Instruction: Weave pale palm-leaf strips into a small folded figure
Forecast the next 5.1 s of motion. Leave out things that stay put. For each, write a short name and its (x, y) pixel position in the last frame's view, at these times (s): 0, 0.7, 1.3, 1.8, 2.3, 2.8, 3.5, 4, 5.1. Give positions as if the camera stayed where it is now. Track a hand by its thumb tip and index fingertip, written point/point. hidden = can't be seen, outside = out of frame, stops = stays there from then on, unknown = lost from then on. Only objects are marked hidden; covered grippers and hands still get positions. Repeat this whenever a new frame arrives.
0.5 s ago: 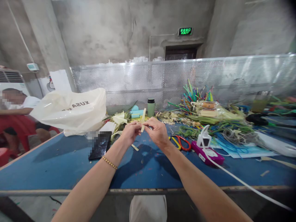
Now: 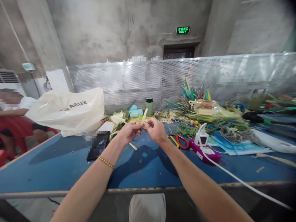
left hand: (145, 125)/(141, 126) (143, 121)/(143, 127) (146, 129)/(143, 130) (145, 130)/(143, 131) (143, 128)/(140, 130) (144, 128)/(139, 129) (141, 126)/(135, 127) (140, 126)/(136, 126) (143, 128)/(139, 129)
right hand: (145, 123)/(146, 126) (144, 123)/(146, 125) (146, 119)/(147, 125) (145, 120)/(146, 127) (142, 128)/(144, 132) (142, 129)/(144, 132) (144, 129)/(147, 130) (143, 127)/(141, 125) (143, 124)/(141, 126)

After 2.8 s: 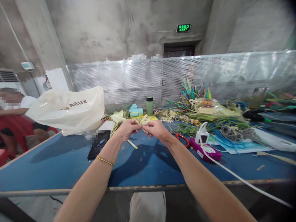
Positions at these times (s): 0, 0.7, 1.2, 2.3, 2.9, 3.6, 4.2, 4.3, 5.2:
right hand: (142, 128)/(145, 131) (145, 127)/(147, 129) (144, 126)/(142, 124) (144, 123)/(142, 125) (145, 123)/(144, 124) (144, 124)/(144, 125) (147, 120)/(146, 121) (153, 114)/(152, 115) (145, 120)/(148, 123)

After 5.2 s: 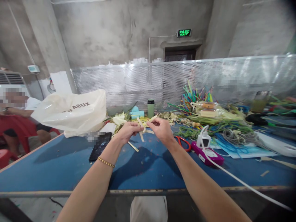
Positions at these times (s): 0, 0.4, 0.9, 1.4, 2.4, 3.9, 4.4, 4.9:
left hand: (144, 129)/(141, 132) (144, 129)/(140, 131) (145, 133)/(139, 134) (145, 133)/(137, 135) (144, 129)/(143, 132) (146, 134)/(138, 135) (144, 135)/(138, 135) (145, 138)/(140, 138)
right hand: (147, 123)/(149, 125) (147, 127)/(143, 124) (147, 124)/(147, 127) (148, 123)/(149, 127) (153, 121)/(148, 121) (147, 130)/(149, 131) (148, 131)/(146, 130) (145, 130)/(145, 130)

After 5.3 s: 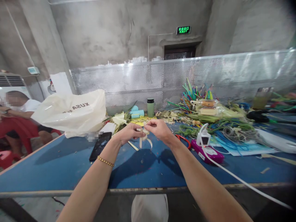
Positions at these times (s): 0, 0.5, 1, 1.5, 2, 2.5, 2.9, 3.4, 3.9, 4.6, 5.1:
left hand: (146, 136)/(138, 136) (145, 134)/(139, 135) (145, 135)/(140, 133) (145, 129)/(144, 132) (145, 129)/(142, 133) (143, 127)/(141, 131) (144, 128)/(144, 132) (144, 128)/(142, 129) (144, 127)/(142, 129) (144, 130)/(143, 128) (143, 132)/(145, 128)

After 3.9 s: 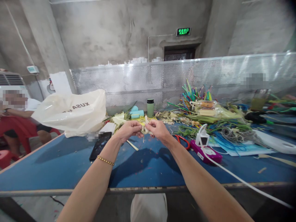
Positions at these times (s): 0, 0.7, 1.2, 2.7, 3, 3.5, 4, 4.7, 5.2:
left hand: (144, 127)/(142, 129) (144, 130)/(143, 128) (143, 132)/(145, 129) (144, 129)/(141, 133) (145, 129)/(141, 134) (148, 133)/(143, 137) (147, 131)/(144, 135) (144, 124)/(142, 128) (141, 124)/(141, 125)
right hand: (144, 125)/(149, 128) (144, 126)/(146, 129) (144, 128)/(146, 131) (148, 128)/(149, 132) (148, 122)/(149, 127) (146, 126)/(149, 130) (147, 122)/(148, 125) (143, 130)/(145, 133) (145, 131)/(144, 133)

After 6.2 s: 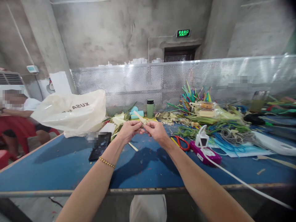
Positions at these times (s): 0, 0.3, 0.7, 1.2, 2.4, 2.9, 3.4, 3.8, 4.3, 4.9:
pale woven palm-leaf figure: (143, 123) (143, 123) (142, 123) (146, 126) (147, 128) (147, 129) (145, 126) (145, 126) (146, 126) (140, 122)
left hand: (145, 124)/(145, 126) (144, 124)/(144, 126) (143, 123)/(143, 126) (147, 128)/(145, 132) (148, 130)/(146, 135) (148, 131)/(145, 136) (146, 127)/(143, 129) (147, 127)/(144, 130) (147, 128)/(143, 129) (142, 121)/(138, 123)
right hand: (143, 125)/(146, 130) (143, 126)/(146, 131) (143, 127)/(143, 131) (149, 119)/(151, 126) (147, 127)/(148, 129) (147, 125)/(150, 128) (146, 126)/(149, 129) (145, 125)/(149, 128) (147, 125)/(149, 129) (153, 117)/(152, 121)

